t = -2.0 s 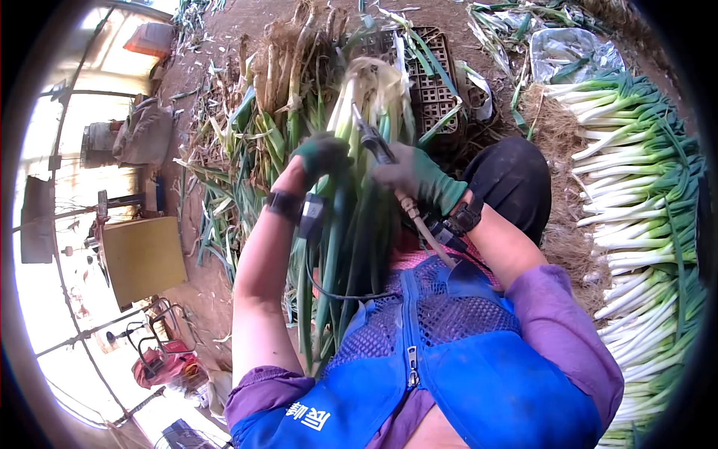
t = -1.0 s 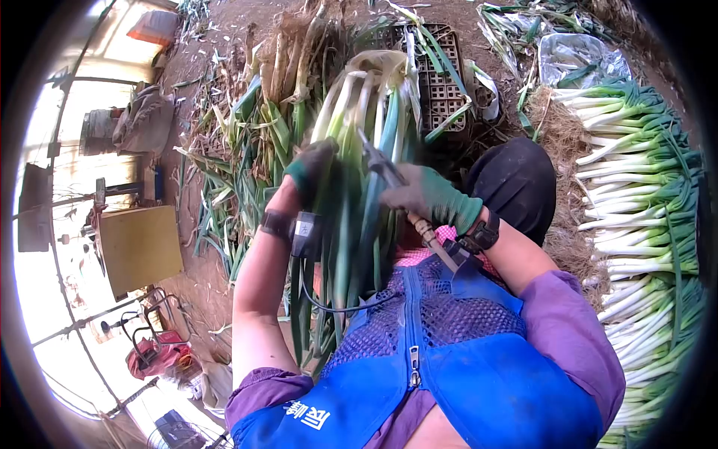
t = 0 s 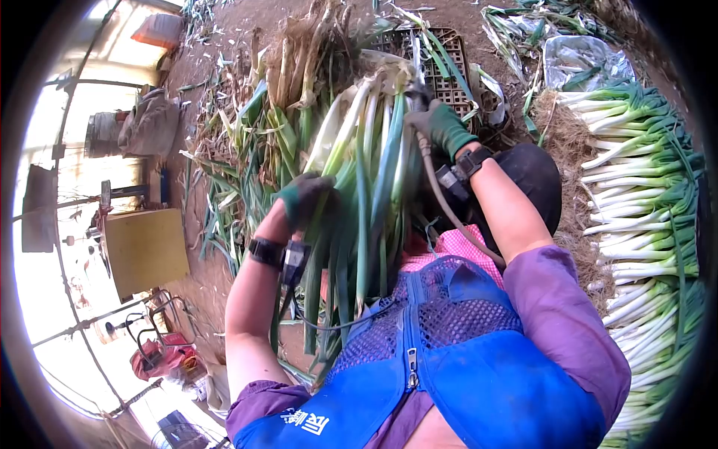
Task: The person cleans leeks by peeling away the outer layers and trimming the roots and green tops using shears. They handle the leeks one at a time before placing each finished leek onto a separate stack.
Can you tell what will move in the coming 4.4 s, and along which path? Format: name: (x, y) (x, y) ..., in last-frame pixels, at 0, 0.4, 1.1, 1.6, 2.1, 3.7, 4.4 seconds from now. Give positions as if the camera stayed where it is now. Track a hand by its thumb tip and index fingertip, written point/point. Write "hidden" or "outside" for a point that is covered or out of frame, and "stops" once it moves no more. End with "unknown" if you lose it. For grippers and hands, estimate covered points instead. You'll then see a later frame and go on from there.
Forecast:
shears-like metal tool with hose: (417, 99) (430, 124) (429, 148) stops
bunch of thick leeks: (350, 189) (363, 168) (339, 197) (312, 229) (333, 238) (380, 180) (355, 179)
strip of leek skin: hidden hidden hidden (367, 104) (414, 150) outside hidden
left hand: (334, 176)/(335, 186) (357, 124)/(353, 122) (317, 224)/(325, 191) (287, 211)/(282, 169) (285, 204)/(344, 175) (370, 151)/(364, 148) (333, 150)/(340, 152)
right hand: (409, 118)/(421, 119) (414, 117)/(428, 104) (400, 55)/(399, 44) outside (353, 78)/(361, 76) outside (380, 154)/(371, 153)

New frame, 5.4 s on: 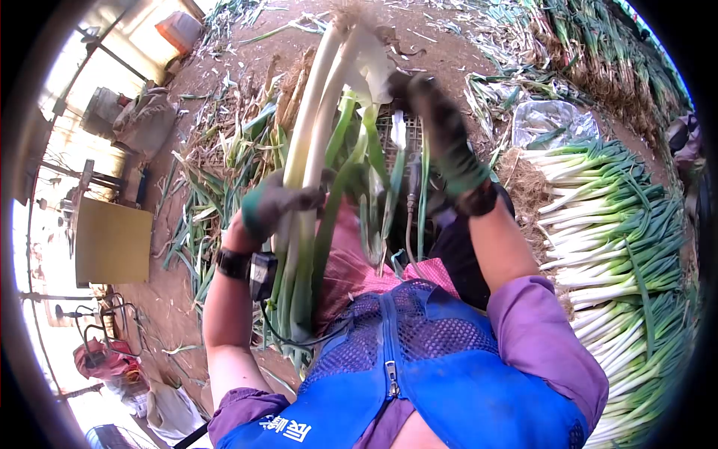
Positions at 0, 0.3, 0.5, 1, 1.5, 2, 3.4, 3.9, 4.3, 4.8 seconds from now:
bunch of thick leeks: (303, 185) (316, 195) (306, 201) (285, 230) (201, 206) (160, 195) (419, 213) (571, 251) (669, 371) (630, 391)
clump of leek skins and leaves: (370, 123) (392, 136) (386, 167) (461, 120) (405, 119) hidden hidden hidden hidden hidden
left hand: (320, 191)/(329, 177) (329, 231)/(340, 201) (319, 226)/(326, 203) (296, 247)/(306, 235) (198, 174)/(201, 166) (159, 160)/(150, 151) (395, 189)/(416, 204) (529, 160)/(536, 167) (569, 190)/(568, 166) (410, 193)/(411, 189)
right hand: (416, 90)/(394, 80) (400, 104)/(392, 74) (372, 120)/(359, 108) (496, 60)/(487, 59) (410, 111)/(406, 103) (324, 98)/(304, 63) (465, 282)/(468, 255) (549, 300)/(568, 267) unknown

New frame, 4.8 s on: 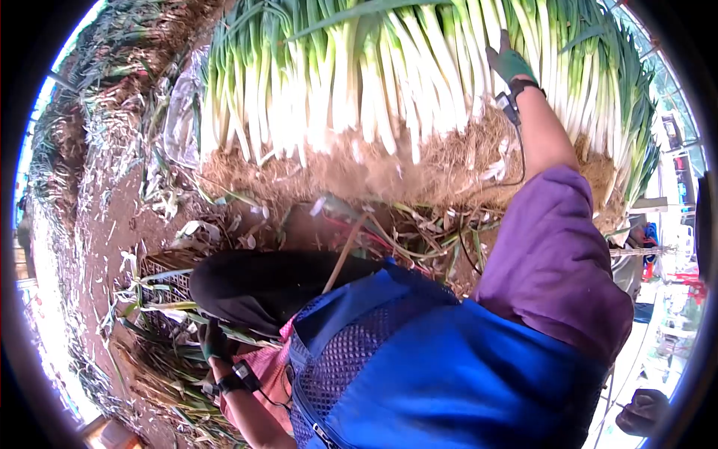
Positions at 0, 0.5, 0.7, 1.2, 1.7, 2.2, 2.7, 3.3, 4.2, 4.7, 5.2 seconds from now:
shears-like metal tool with hose: hidden hidden hidden hidden hidden hidden hidden hidden hidden (201, 320) (183, 307)
long yellow-green leek leaf: hidden (185, 307) (185, 307) (185, 307) (185, 307) (185, 307) (185, 307) (185, 307) (185, 314) (147, 280) hidden
left hand: (215, 323)/(213, 319) (277, 336)/(278, 323) (247, 324)/(261, 316) (248, 324)/(263, 315) (250, 326)/(263, 316) (254, 326)/(265, 317) (247, 329)/(266, 319) (247, 327)/(265, 317) (220, 343)/(222, 334) (229, 358)/(225, 346) (227, 363)/(216, 354)
right hand: (487, 47)/(504, 30) (492, 56)/(509, 40) (484, 57)/(495, 63) (425, 180)/(430, 168) (397, 155)/(403, 134) (396, 166)/(392, 164) (377, 168)/(385, 153) (442, 150)/(436, 151) (372, 226)/(371, 224) (189, 345)/(195, 348) (202, 342)/(212, 342)

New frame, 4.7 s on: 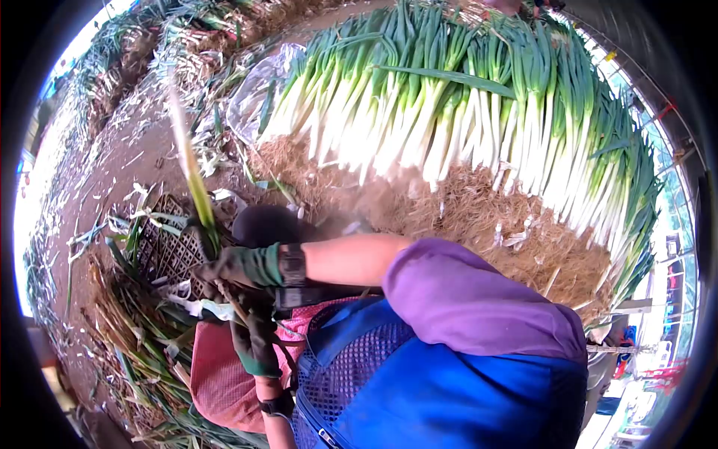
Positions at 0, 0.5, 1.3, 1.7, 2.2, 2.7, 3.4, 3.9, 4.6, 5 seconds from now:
shears-like metal tool with hose: (211, 275) (197, 255) (204, 324) (212, 325) (205, 324) (196, 322) (195, 287) (188, 289) (186, 293) (174, 301)
left hand: (247, 316)/(246, 303) (224, 327)/(215, 314) (193, 330)/(204, 324) (204, 326)/(218, 321) (194, 325)/(208, 321) (215, 324)/(230, 320) (162, 400)/(163, 399) (135, 370)/(141, 373) (150, 386)/(146, 395) (142, 381)/(145, 386)
right hand: (207, 283)/(211, 291) (215, 291)/(222, 298) (395, 197)/(392, 206) (418, 182)/(417, 185) (373, 214)/(371, 208) (253, 343)/(211, 308) (219, 306)/(208, 289) (202, 307)/(202, 297) (195, 307)/(197, 301) (181, 316)/(184, 310)

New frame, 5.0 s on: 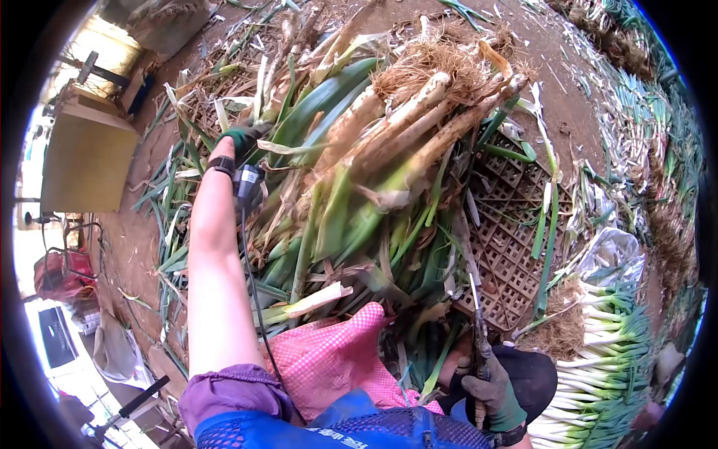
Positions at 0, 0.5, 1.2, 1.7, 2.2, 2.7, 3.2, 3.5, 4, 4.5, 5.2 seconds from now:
shears-like metal tool with hose: (480, 337) (481, 357) (495, 407) (465, 416) outside (453, 445) (463, 438) (462, 444) (475, 410) (479, 409) (484, 371)
bunch of slender leeks: (273, 112) (260, 129) outside (441, 417) (441, 405) (440, 383) (442, 374) (450, 395) (456, 393) (451, 360) (446, 359)
left hand: (271, 130)/(263, 126) (257, 157)/(259, 138) outside/(376, 436) (435, 409)/(449, 390) (431, 390)/(430, 377) (418, 386)/(418, 373) (413, 367)/(412, 356) (445, 385)/(437, 374) (442, 374)/(443, 379) (437, 358)/(428, 354) (434, 363)/(425, 346)
right hand: (465, 377)/(467, 363) (466, 395)/(468, 374) (474, 429)/(477, 412) (442, 441)/(444, 436) outside outside outside/(458, 443) outside (454, 437)/(466, 415) (458, 437)/(472, 416) (462, 390)/(475, 375)

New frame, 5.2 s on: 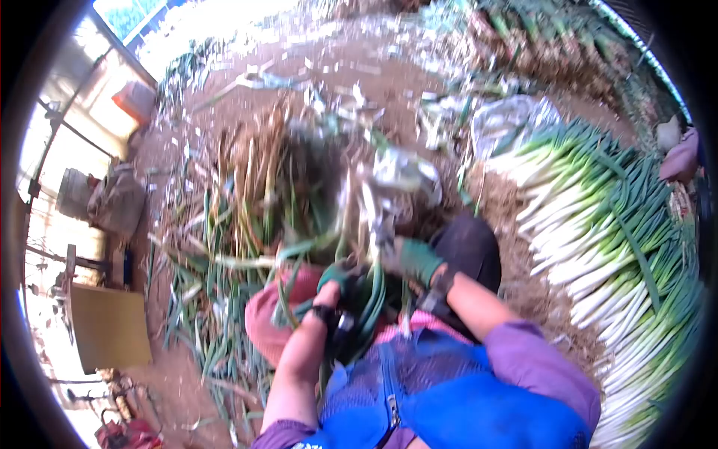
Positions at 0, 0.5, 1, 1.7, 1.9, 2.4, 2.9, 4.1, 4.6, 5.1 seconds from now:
shears-like metal tool with hose: (387, 241) (390, 252) (397, 266) (383, 271) (374, 248) (374, 275) (370, 269) (341, 270) (371, 253) (372, 238)
bunch of slender leeks: (361, 256) (360, 238) (365, 248) (362, 251) (362, 251) (362, 259) (361, 262) (366, 248) stops
bunch of brown-skinned leeks: hidden hidden hidden hidden hidden hidden (241, 217) (241, 217) (238, 201) (218, 211)
left hand: (361, 266)/(357, 265) (352, 254)/(357, 251) (356, 267)/(361, 267) (364, 290)/(373, 275) (364, 284)/(370, 272) (365, 277)/(362, 272) (355, 285)/(350, 282) (256, 231)/(254, 226) (246, 200)/(231, 197) (233, 219)/(220, 216)
right hand: (381, 261)/(391, 252) (387, 275)/(400, 268) (390, 287)/(401, 286) (384, 294)/(396, 283) (371, 266)/(384, 258) (380, 297)/(393, 280) (375, 292)/(390, 277) (356, 297)/(358, 279) (372, 275)/(376, 255) (369, 258)/(375, 240)

